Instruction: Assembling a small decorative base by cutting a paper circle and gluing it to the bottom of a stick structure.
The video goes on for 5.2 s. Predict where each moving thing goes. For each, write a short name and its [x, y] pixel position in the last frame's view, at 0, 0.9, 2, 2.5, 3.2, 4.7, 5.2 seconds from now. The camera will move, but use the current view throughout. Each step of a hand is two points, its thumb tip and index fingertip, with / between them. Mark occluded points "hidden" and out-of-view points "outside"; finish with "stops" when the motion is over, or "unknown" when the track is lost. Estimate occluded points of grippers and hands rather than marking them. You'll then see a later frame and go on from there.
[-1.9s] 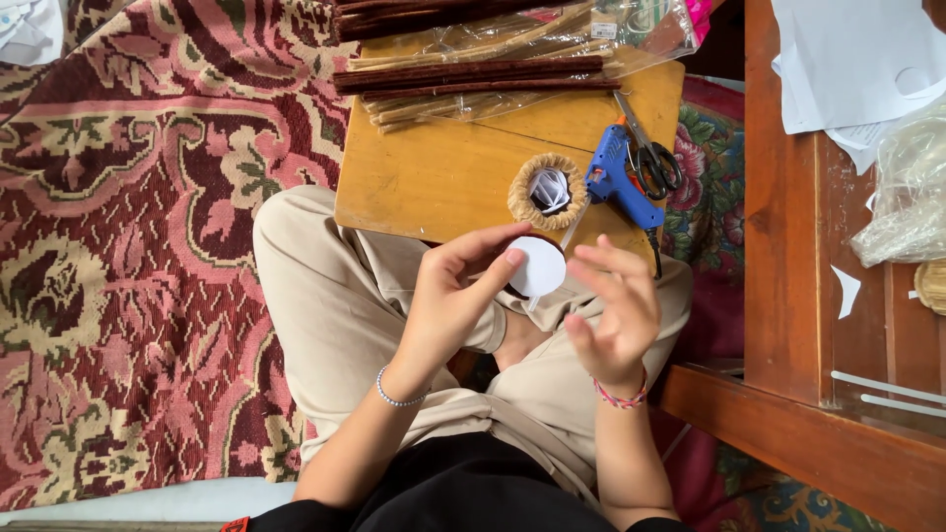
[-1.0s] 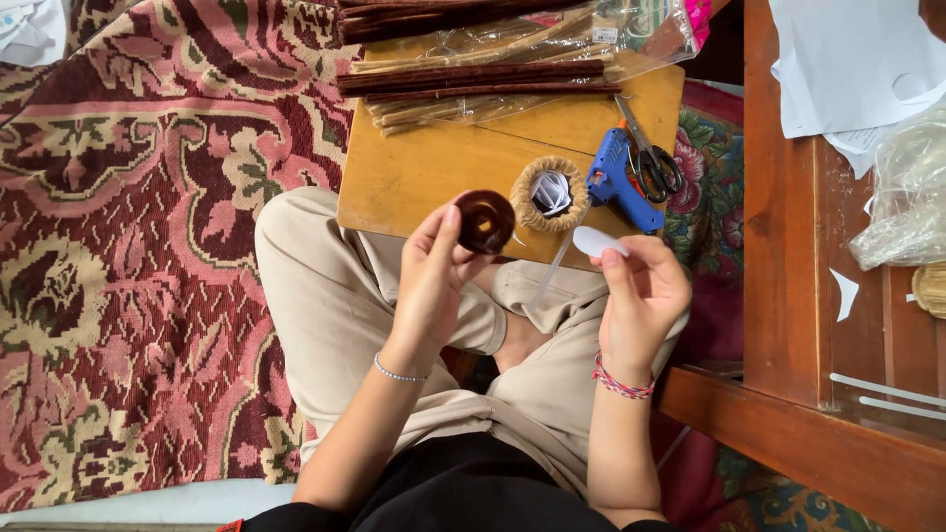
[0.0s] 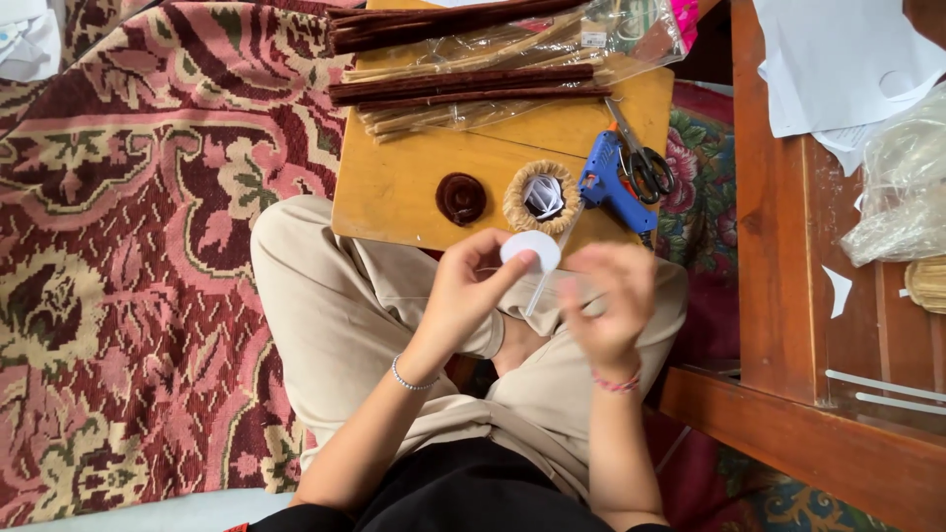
white paper circle: [531, 251] [505, 253] [518, 228] [515, 234] [517, 235] [506, 222] [507, 222]
blue hot glue gun: [606, 177] [609, 174] [623, 265] [608, 266] [612, 267] [590, 287] [600, 284]
left hand: [534, 258]/[530, 254] [508, 256]/[508, 251] [520, 242]/[512, 229] [518, 248]/[510, 229] [513, 248]/[509, 226] [500, 236]/[502, 226] [499, 234]/[501, 223]
right hand: [559, 274]/[565, 266] [617, 215]/[632, 175] [619, 323]/[587, 278] [594, 316]/[575, 285] [595, 318]/[581, 288] [566, 333]/[584, 303] [568, 323]/[600, 305]

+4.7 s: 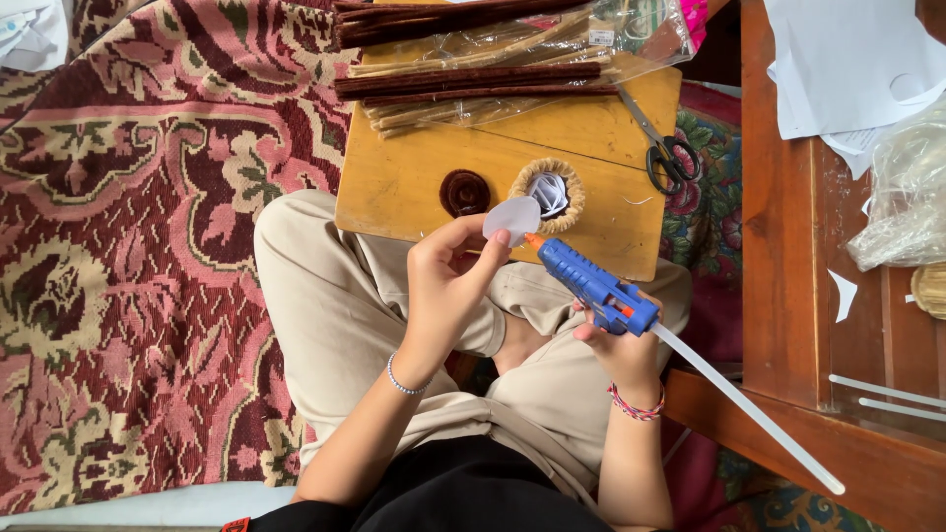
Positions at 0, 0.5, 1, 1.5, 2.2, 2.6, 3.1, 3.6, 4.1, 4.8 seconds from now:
right hand: [571, 332]/[589, 302] [573, 322]/[605, 304] [585, 317]/[627, 287] [565, 324]/[597, 317] [558, 332]/[579, 309] [559, 326]/[582, 309] [558, 326]/[585, 307] [561, 325]/[588, 306] [556, 330]/[586, 308] [553, 325]/[584, 299]

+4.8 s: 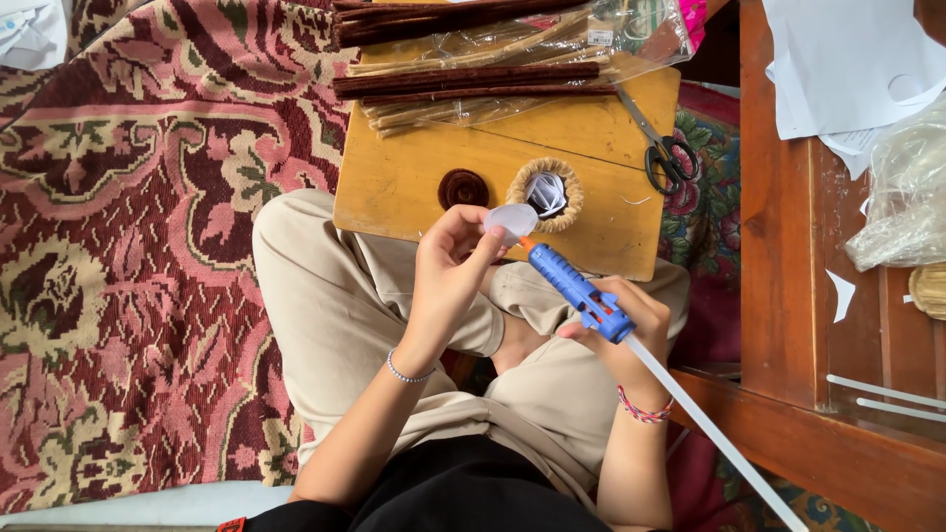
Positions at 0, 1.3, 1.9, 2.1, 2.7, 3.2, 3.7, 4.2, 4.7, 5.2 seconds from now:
white paper circle: [511, 222] [505, 219] [510, 209] [509, 209] [511, 208] [505, 207] [507, 228] [513, 238] [509, 237] [532, 263]
blue hot glue gun: [579, 293] [566, 303] [546, 302] [544, 302] [548, 297] [573, 292] [628, 194] [611, 183] [606, 186] [587, 179]
left hand: [501, 229]/[499, 223] [500, 226]/[503, 231] [507, 212]/[512, 206] [507, 215]/[511, 212] [506, 216]/[510, 213] [503, 214]/[509, 204] [508, 235]/[505, 236] [515, 243]/[508, 238] [509, 244]/[509, 245] [527, 265]/[537, 272]
right hand: [550, 324]/[581, 298] [537, 325]/[573, 298] [519, 312]/[560, 293] [519, 309]/[558, 292] [529, 298]/[565, 292] [544, 303]/[585, 288] [632, 235]/[653, 202] [615, 215]/[632, 179] [610, 214]/[636, 165] [568, 256]/[596, 251]

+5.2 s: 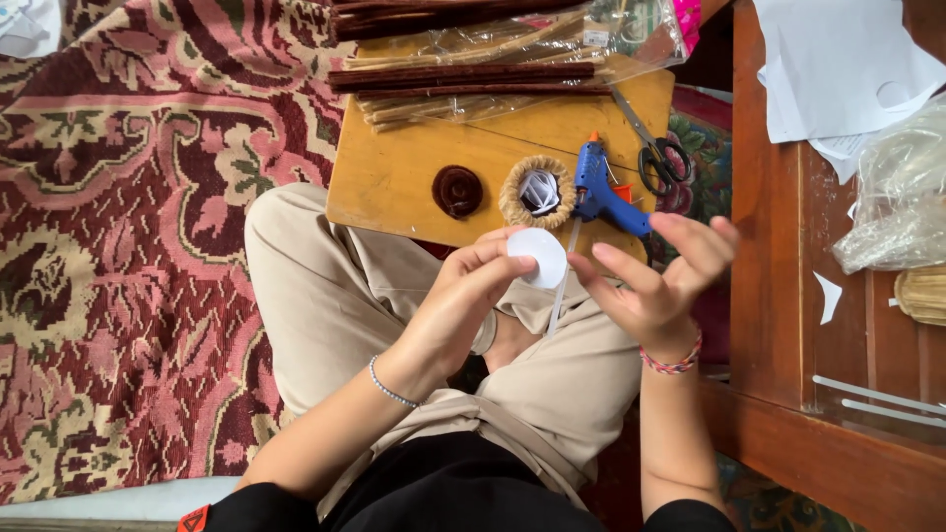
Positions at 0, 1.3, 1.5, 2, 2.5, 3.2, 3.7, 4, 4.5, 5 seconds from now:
white paper circle: [537, 259] [459, 251] [477, 262] [484, 264] [560, 273] [558, 264] [585, 281] [639, 301] [610, 293] [523, 250]
dark brown coiled pipe-cleaner disc: [457, 191] [457, 191] [457, 191] [457, 191] [457, 191] [515, 209] [510, 197] [544, 274] [499, 229] [506, 222]
left hand: [531, 260]/[540, 268] [453, 257]/[459, 266] [467, 271]/[472, 286] [466, 267]/[486, 270] [427, 195]/[394, 155] [483, 211]/[490, 189] [471, 214]/[474, 190] [489, 274]/[497, 310] [467, 213]/[475, 211] [465, 212]/[489, 208]
right hand: [570, 254]/[598, 249] [485, 247]/[488, 246] [480, 261]/[472, 272] [482, 273]/[492, 269] [542, 268]/[562, 272] [548, 263]/[567, 267] [577, 289]/[595, 287] [635, 305]/[643, 305] [597, 298]/[615, 296] [517, 256]/[525, 250]

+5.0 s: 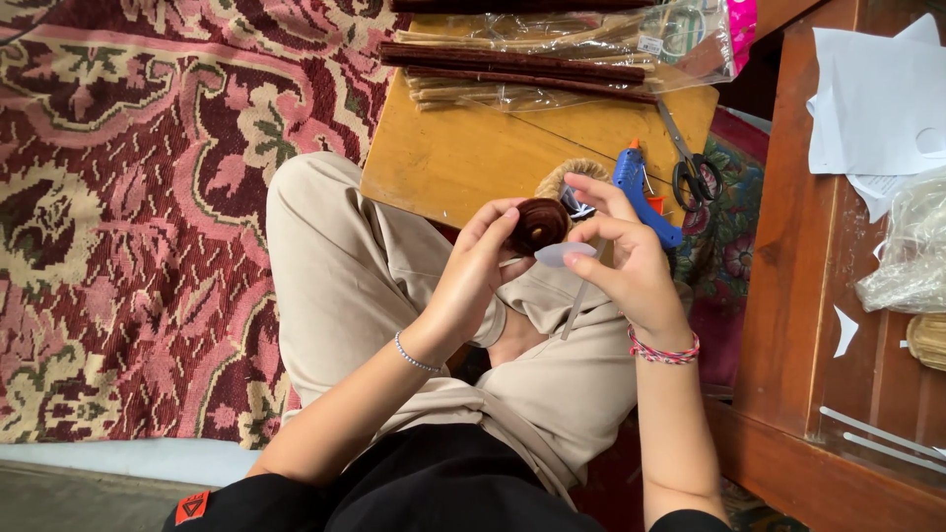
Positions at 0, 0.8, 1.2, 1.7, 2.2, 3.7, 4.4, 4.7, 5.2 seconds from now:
white paper circle: [565, 254] [554, 244] [551, 240] [549, 236] [547, 233] [559, 251] [562, 258] [562, 265] [575, 265]
dark brown coiled pipe-cleaner disc: [537, 226] [547, 222] [546, 221] [545, 219] [543, 223] [558, 241] [563, 249] [565, 257] [580, 257]
left hand: [512, 209]/[533, 209] [527, 221]/[539, 208] [528, 219]/[539, 206] [528, 219]/[540, 207] [526, 219]/[539, 207] [567, 250]/[562, 234] [567, 250]/[563, 235] [575, 254]/[571, 239] [584, 277]/[569, 245]
right hand: [558, 259]/[566, 255] [552, 251]/[560, 243] [551, 247]/[557, 236] [552, 240]/[560, 232] [545, 241]/[569, 222] [552, 250]/[579, 207] [572, 255]/[601, 215] [567, 264]/[608, 216] [594, 256]/[636, 221]

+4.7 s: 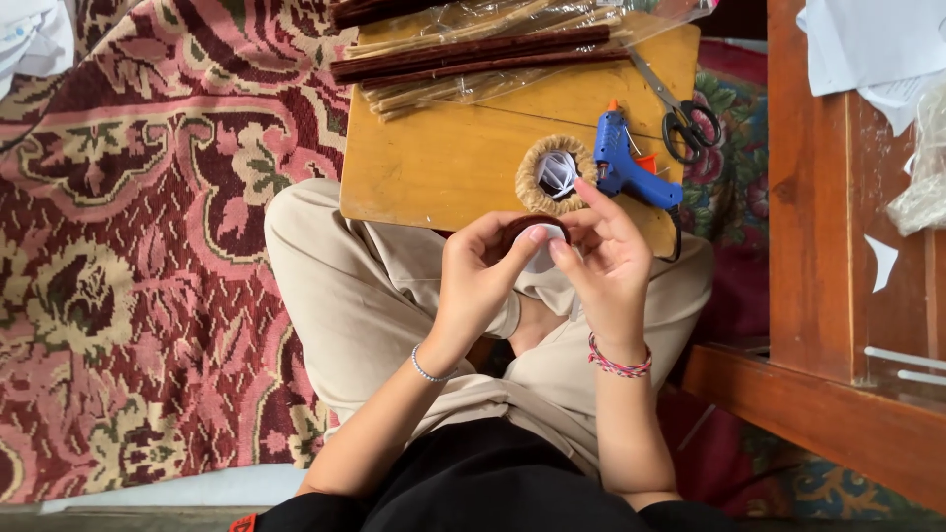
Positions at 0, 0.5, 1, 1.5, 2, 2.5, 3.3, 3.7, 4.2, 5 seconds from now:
white paper circle: [540, 245] [554, 242] [552, 233] [549, 234] hidden hidden [545, 249] [507, 231] [489, 223] [512, 228]
dark brown coiled pipe-cleaner disc: [535, 238] [551, 235] [550, 229] [547, 231] [554, 251] [552, 257] [541, 255] [504, 231] [489, 220] [506, 224]
blue hot glue gun: [618, 157] [618, 157] [618, 157] [618, 157] [618, 157] [618, 157] [618, 157] [618, 157] [613, 163] [635, 266]
left hand: [547, 232]/[543, 217] [562, 254]/[545, 223] [541, 236]/[540, 232] [548, 241]/[540, 233] [540, 243]/[539, 238] [542, 253]/[537, 252] [525, 233]/[538, 219] [499, 223]/[494, 202] [489, 220]/[495, 203] [526, 236]/[515, 195]
right hand: [545, 242]/[578, 184] [572, 228]/[609, 182] [549, 244]/[580, 192] [541, 250]/[577, 192] [561, 255]/[561, 251] [560, 256]/[553, 261] [543, 251]/[546, 244] [665, 212]/[665, 158] [632, 215]/[647, 164] [603, 299]/[609, 251]

